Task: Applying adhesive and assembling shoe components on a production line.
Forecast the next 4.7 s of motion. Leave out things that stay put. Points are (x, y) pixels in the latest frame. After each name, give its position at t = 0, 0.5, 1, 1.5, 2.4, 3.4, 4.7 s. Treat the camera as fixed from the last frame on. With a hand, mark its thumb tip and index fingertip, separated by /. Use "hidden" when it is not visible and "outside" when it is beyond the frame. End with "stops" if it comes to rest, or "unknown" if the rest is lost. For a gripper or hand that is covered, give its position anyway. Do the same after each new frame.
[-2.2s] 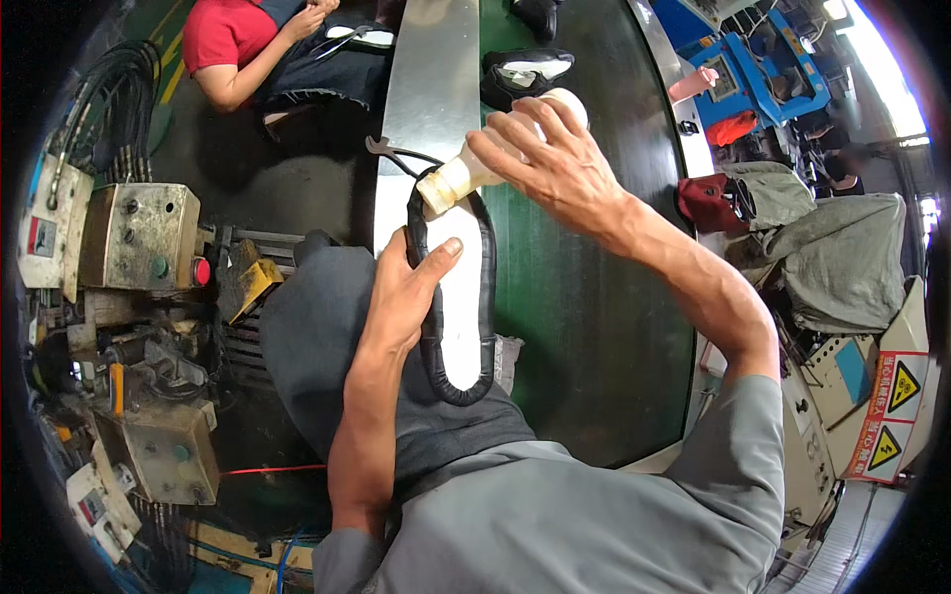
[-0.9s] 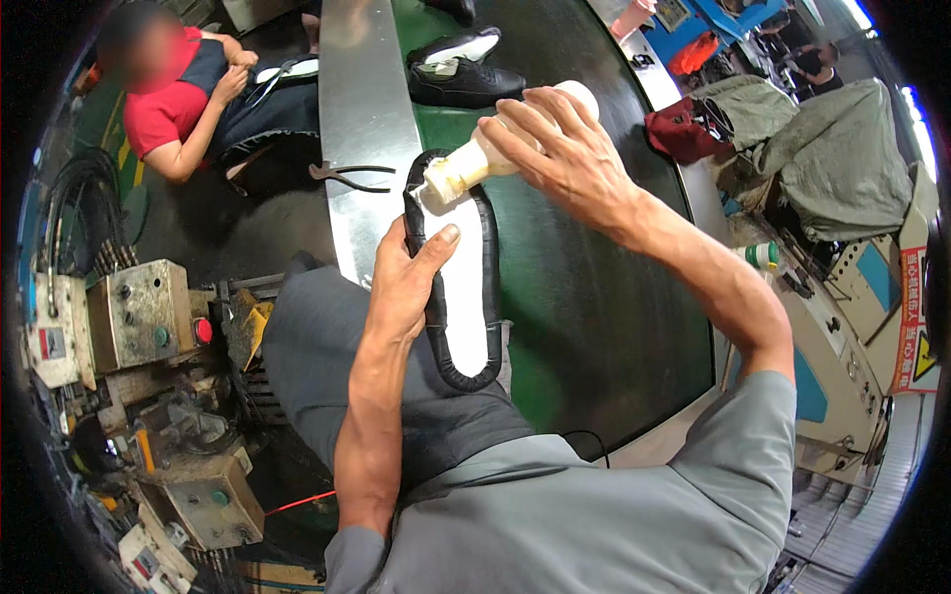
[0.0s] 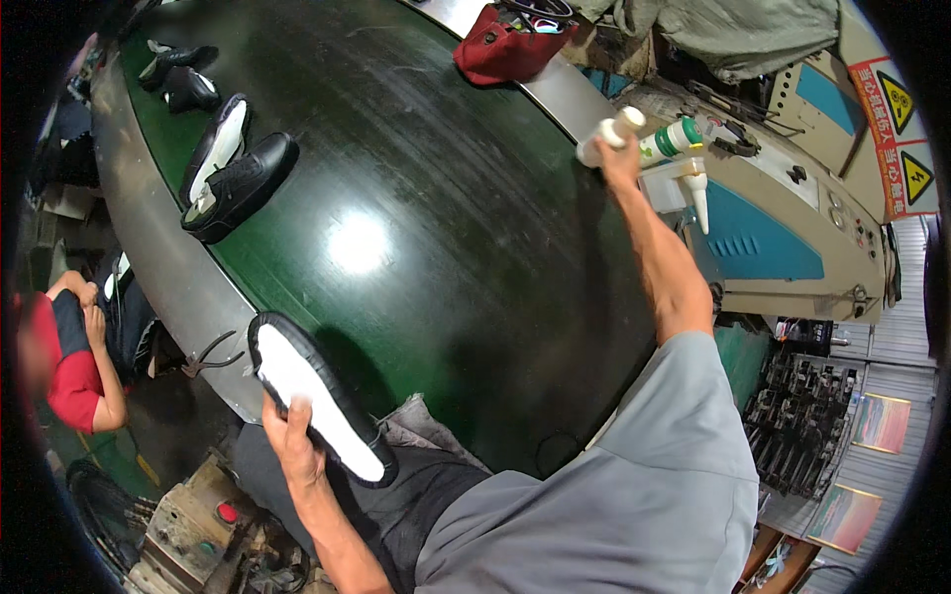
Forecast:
white glue bottle: (609, 137) (632, 166) (632, 166) (632, 166) (632, 166) (632, 166) hidden
black shoe with white insole: (319, 398) (311, 422) (307, 499) (330, 542) (335, 544) (331, 548) (655, 522)
left hand: (301, 400)/(282, 365) (296, 430)/(275, 401) (295, 517)/(264, 483) (318, 559)/(290, 531) (302, 565)/(297, 534) (330, 557)/(295, 531) (661, 504)/(671, 502)
right hand: (594, 135)/(617, 125) (598, 175)/(595, 182) (284, 497)/(256, 507) (308, 548)/(288, 558) (298, 557)/(264, 532) (344, 544)/(323, 552) outside

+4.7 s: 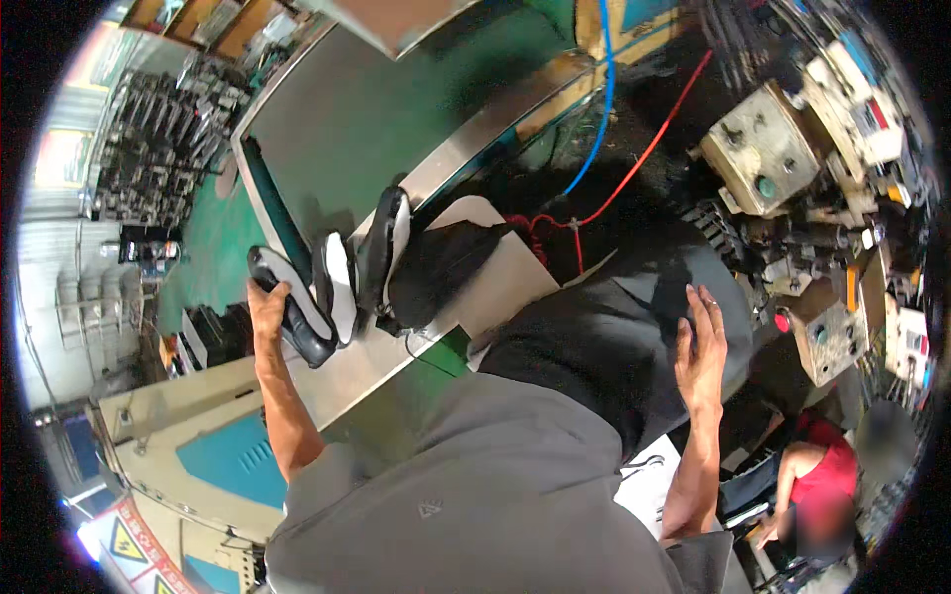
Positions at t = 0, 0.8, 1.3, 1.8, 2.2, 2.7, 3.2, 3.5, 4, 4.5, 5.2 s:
black shoe with white insole: (293, 306) (351, 385) stops
black shoe with white insole: (336, 285) (334, 289) (414, 216) (669, 358) (671, 384) (663, 383) (665, 382) (659, 382) (668, 385) (649, 306) (508, 19)
left hand: (287, 282)/(273, 270) (340, 282)/(310, 266) (414, 205)/(396, 178) (753, 301)/(753, 325) (759, 357)/(755, 371) (743, 350)/(747, 361) (751, 373)/(754, 380) (739, 372)/(746, 373) (671, 405)/(694, 361) (654, 319)/(665, 281) (452, 88)/(432, 68)
right hand: (689, 321)/(691, 288) (663, 311)/(661, 275) (611, 288)/(621, 245) (715, 366)/(750, 351) (766, 395)/(759, 356) (749, 382)/(748, 360) (755, 393)/(750, 360) (736, 378)/(741, 359) (757, 395)/(751, 365) (744, 328)/(749, 310) (714, 344)/(711, 329)

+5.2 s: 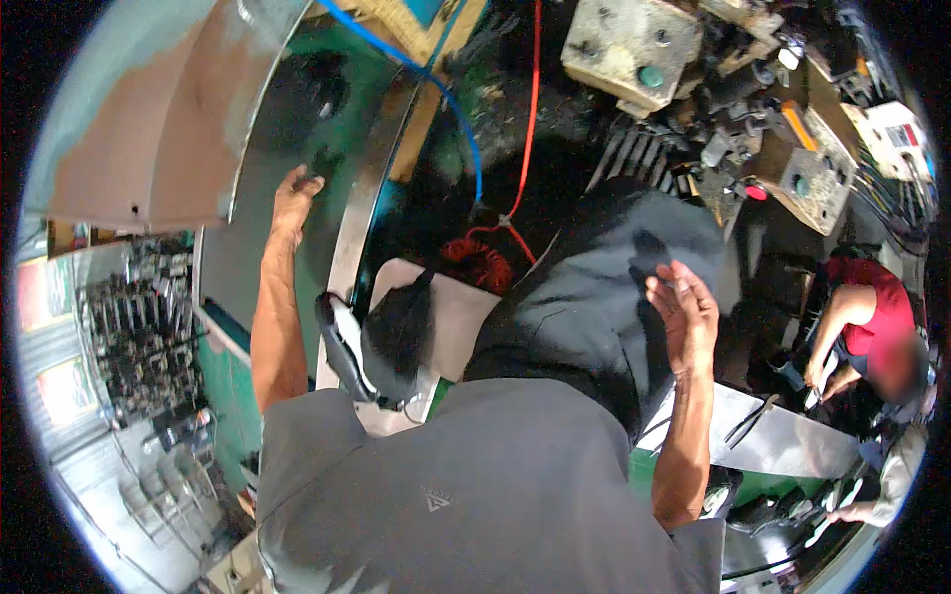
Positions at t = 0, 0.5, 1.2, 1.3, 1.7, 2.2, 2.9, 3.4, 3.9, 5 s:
black shoe with white insole: (345, 345) (343, 349) (367, 305) (449, 282) (674, 287) (627, 264) (654, 271) (670, 305) (668, 301) (315, 385)
left hand: (321, 179)/(299, 168) (351, 329)/(333, 315) (348, 260)/(345, 229) (421, 242)/(417, 200) (617, 222)/(626, 187) (569, 252)/(570, 198) (601, 266)/(593, 194) (607, 284)/(600, 211) (592, 270)/(588, 216) (319, 364)/(288, 364)
right hand: (682, 281)/(673, 264) (657, 303)/(648, 292) (603, 309)/(602, 279) (560, 324)/(577, 270) (597, 306)/(650, 256) (576, 302)/(651, 243) (624, 266)/(668, 221) (611, 257)/(626, 215) (602, 272)/(605, 235) (676, 251)/(683, 211)

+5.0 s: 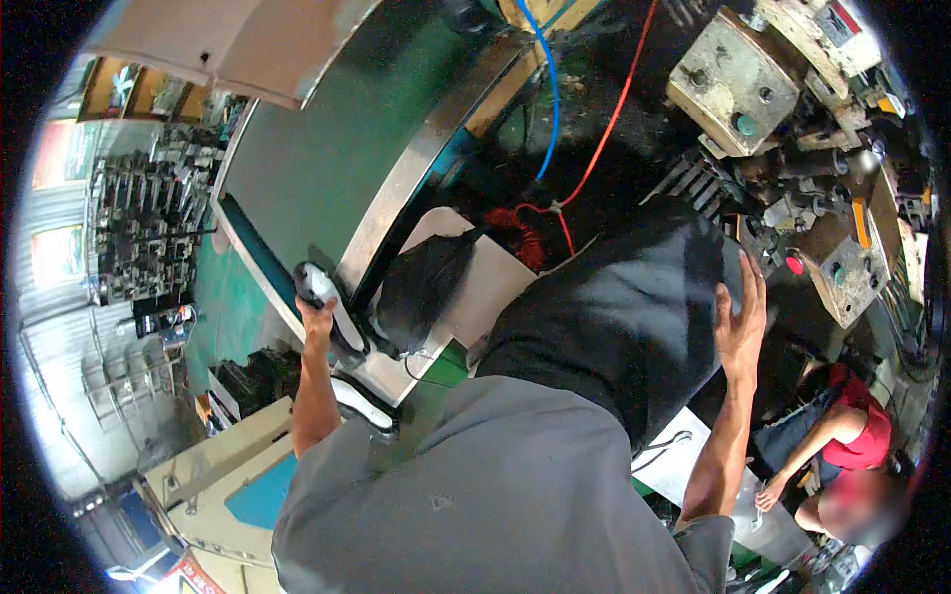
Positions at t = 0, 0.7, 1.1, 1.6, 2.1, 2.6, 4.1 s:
black shoe with loose upper: (650, 530) (650, 530) (650, 530) (635, 527) (751, 486) (728, 391) (746, 420)
left hand: (338, 292)/(306, 283) (682, 209)/(693, 195) (743, 318)/(754, 311) (710, 400)/(722, 400) (725, 455)/(736, 436) (674, 339)/(702, 331) (747, 362)/(766, 353)
right hand: (724, 289)/(742, 254) (537, 483)/(539, 500) (562, 489)/(583, 498) (616, 508)/(614, 509) (702, 450)/(721, 460) (705, 402)/(699, 378) (726, 378)/(771, 354)

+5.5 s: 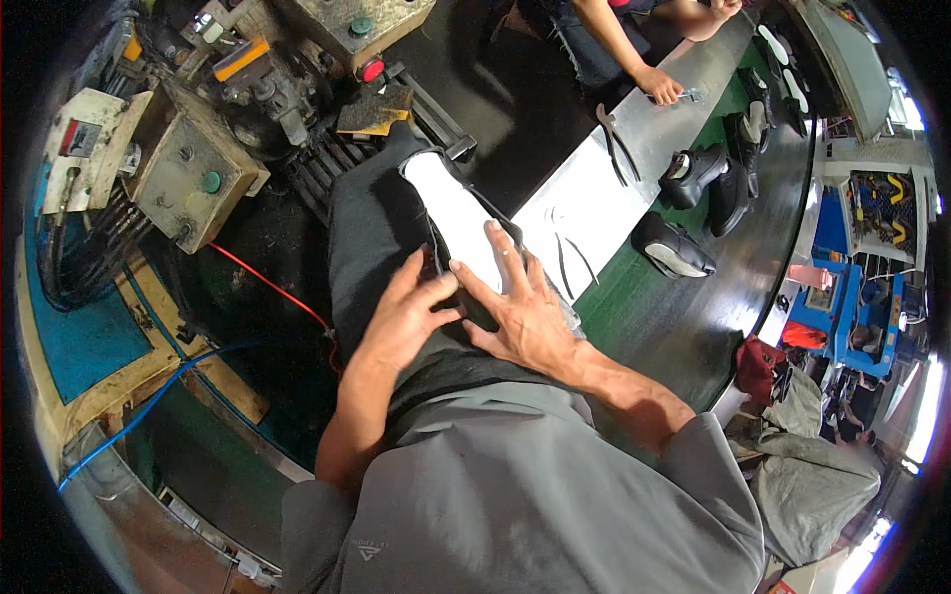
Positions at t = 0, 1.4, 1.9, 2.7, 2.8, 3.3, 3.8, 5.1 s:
black shoe with loose upper: (458, 238) (222, 18) (231, 15) (233, 15) (228, 19) (244, 9) (251, 28) (209, 21)
left hand: (441, 270)/(439, 239) (323, 211)/(316, 194) (337, 208)/(332, 194) (324, 222)/(318, 203) (326, 221)/(319, 203) (320, 220)/(316, 203) (314, 228)/(310, 209) (318, 222)/(317, 207)
right hand: (474, 327)/(456, 267) (206, 82)/(190, 38) (210, 84)/(189, 43) (210, 86)/(194, 39) (207, 86)/(189, 41) (214, 75)/(195, 33) (292, 107)/(287, 59) (195, 87)/(173, 44)

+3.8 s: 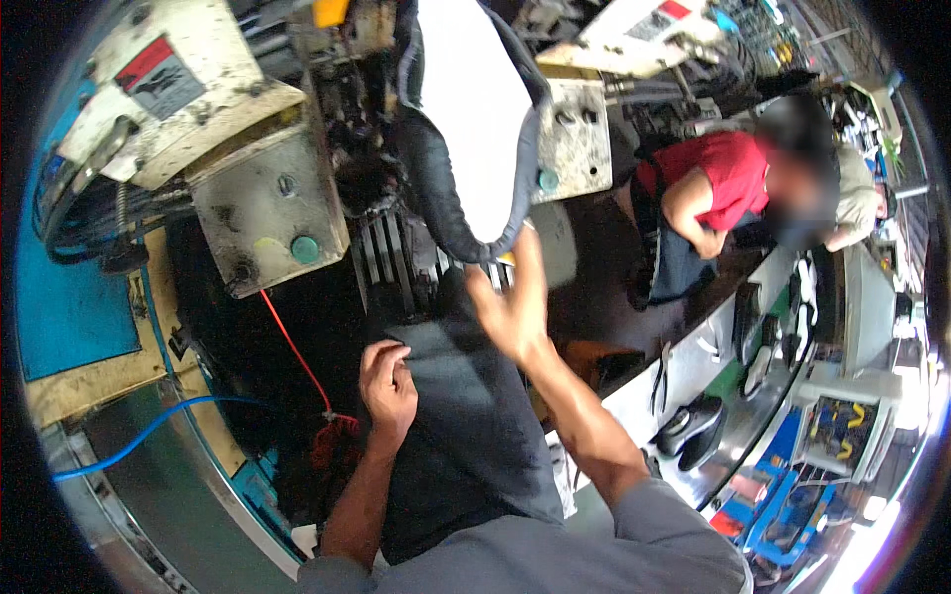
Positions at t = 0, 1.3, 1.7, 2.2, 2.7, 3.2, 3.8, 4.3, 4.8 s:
black shoe with loose upper: (470, 122) (432, 61) outside outside hidden hidden hidden hidden hidden
black shoe with loose upper: (661, 493) (661, 493) (661, 493) (661, 493) (661, 493) (661, 493) (631, 492) (569, 495) (552, 540)
left hand: (398, 366)/(405, 349) (404, 361)/(413, 350) (409, 356)/(419, 344) (413, 357)/(422, 343) (405, 341)/(415, 335) (406, 322)/(414, 314) (587, 485)/(595, 442) (517, 501)/(521, 443) (515, 466)/(506, 417)
right hand: (467, 268)/(492, 208) (390, 180)/(399, 80) (367, 38)/outside outside (573, 430)/(583, 413) (617, 506)/(653, 488) (608, 495)/(613, 472) (573, 469)/(556, 453) (505, 486)/(529, 420)

